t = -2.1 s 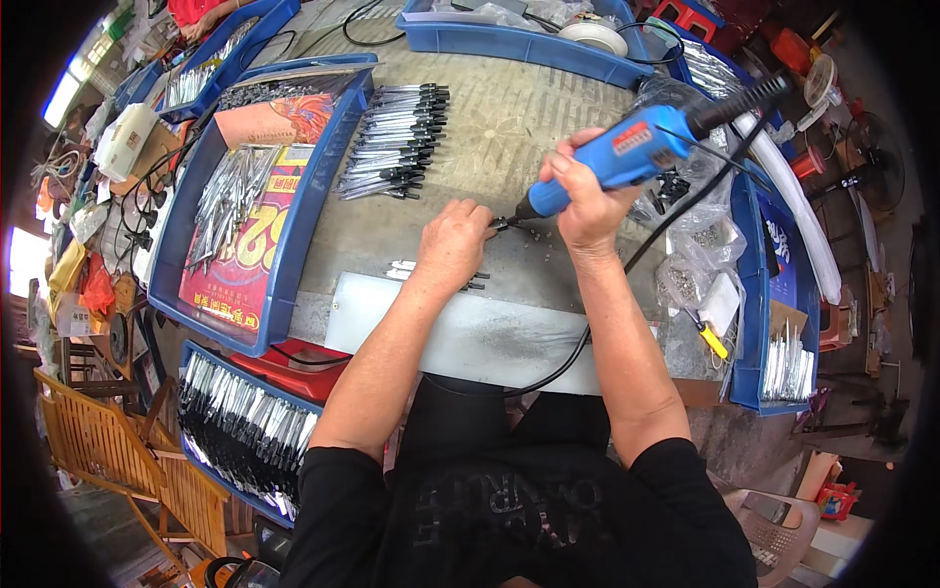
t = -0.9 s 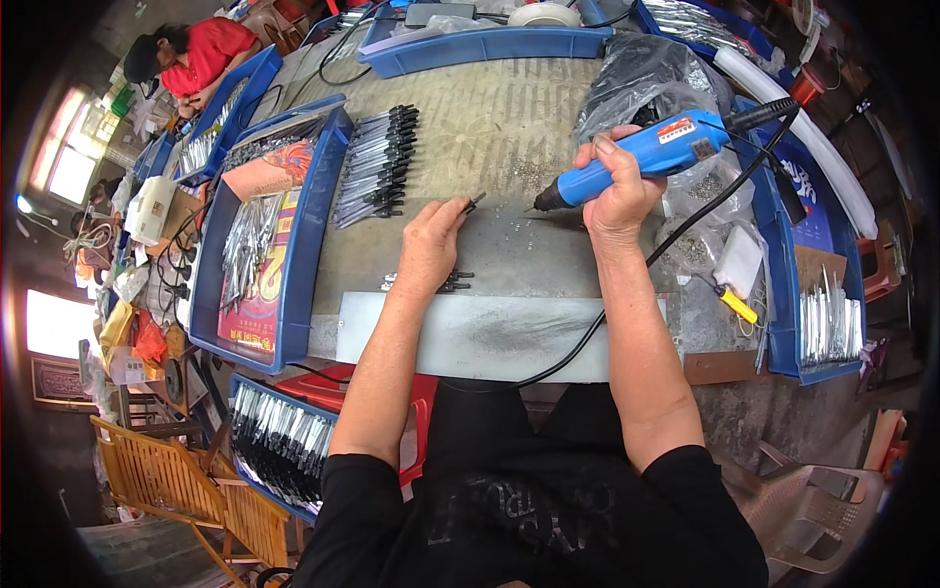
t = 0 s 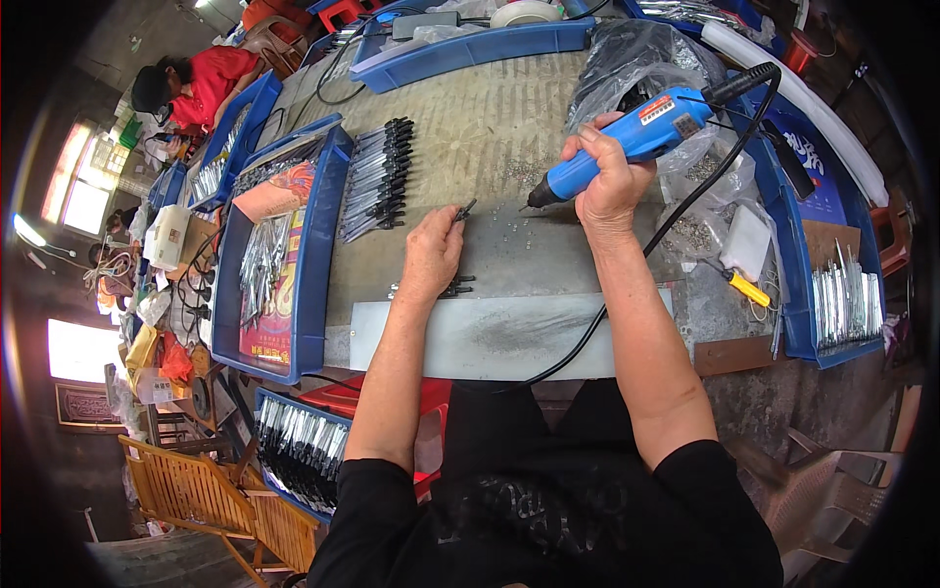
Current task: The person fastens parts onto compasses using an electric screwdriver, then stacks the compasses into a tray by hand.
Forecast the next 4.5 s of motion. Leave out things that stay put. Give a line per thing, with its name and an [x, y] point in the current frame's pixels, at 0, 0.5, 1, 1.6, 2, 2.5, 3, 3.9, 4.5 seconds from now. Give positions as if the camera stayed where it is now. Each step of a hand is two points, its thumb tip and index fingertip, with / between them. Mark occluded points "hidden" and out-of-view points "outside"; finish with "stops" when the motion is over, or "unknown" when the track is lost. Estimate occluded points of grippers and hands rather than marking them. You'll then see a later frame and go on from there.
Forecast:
blue electric screwdriver: [632, 140] [633, 139] [633, 139] [634, 138] [635, 140] [634, 141] [633, 141] [546, 126] [531, 126]
silver compass with black head: [458, 216] [462, 219] [462, 220] [467, 220] [465, 226] [477, 231] [481, 233] [497, 233] [503, 232]
left hand: [460, 223]/[459, 208] [463, 226]/[461, 212] [462, 228]/[462, 214] [469, 230]/[470, 215] [463, 231]/[463, 214] [474, 234]/[469, 225] [479, 240]/[474, 235] [489, 238]/[484, 232] [493, 238]/[487, 234]
right hand: [590, 130]/[600, 120] [593, 129]/[601, 120] [592, 129]/[602, 120] [594, 129]/[601, 119] [596, 128]/[603, 120] [594, 128]/[603, 120] [594, 129]/[602, 120] [494, 144]/[507, 125] [484, 146]/[499, 125]

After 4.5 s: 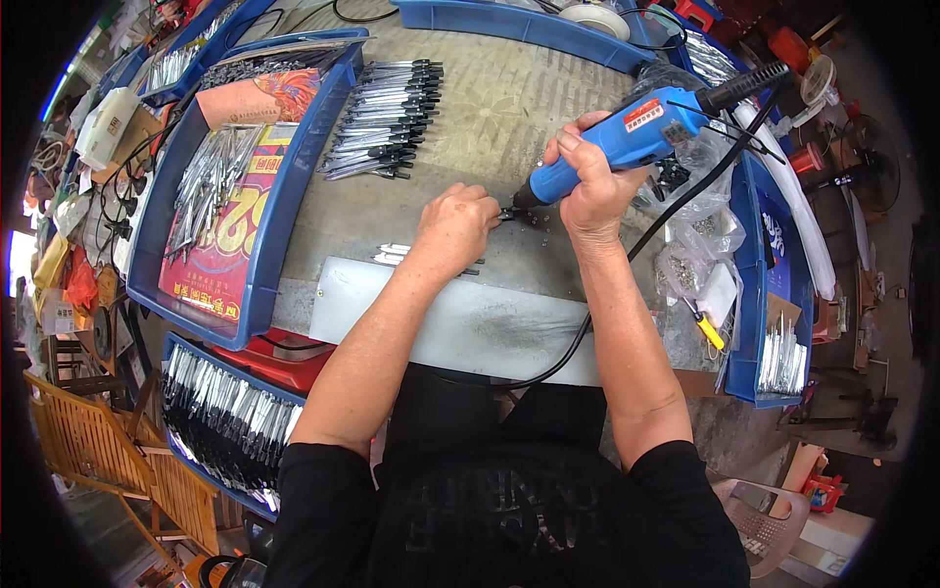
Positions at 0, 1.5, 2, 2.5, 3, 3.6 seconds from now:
blue electric screwdriver: [623, 140] [684, 218] stops
silver compass with black head: [499, 215] [437, 235] [430, 244] stops
silver compass with black head: hidden hidden [374, 171] [374, 171] [468, 200] [488, 192]
left hand: [494, 219]/[490, 214] [437, 241]/[437, 229] [364, 162]/[363, 151] [364, 156]/[371, 143] [457, 202]/[462, 192] [473, 194]/[480, 186]
right hand: [570, 136]/[584, 121] [665, 191]/[676, 180] stops

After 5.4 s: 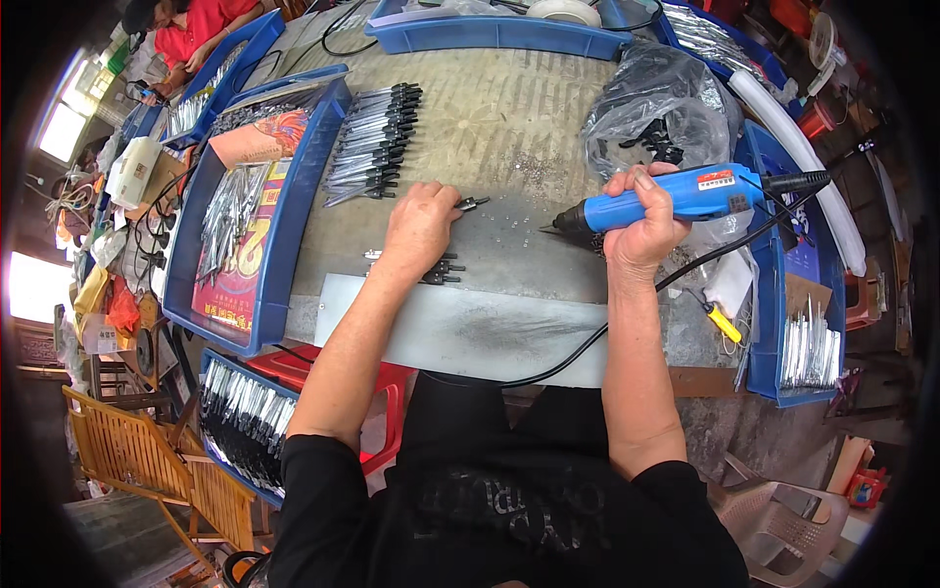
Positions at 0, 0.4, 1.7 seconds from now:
blue electric screwdriver: [668, 198] [668, 193] [572, 112]
silver compass with black head: [460, 207] [473, 196] [488, 198]
left hand: [457, 211]/[453, 202] [471, 199]/[467, 190] [487, 201]/[480, 196]
right hand: [643, 176]/[651, 166] [643, 172]/[651, 161] [515, 114]/[533, 98]

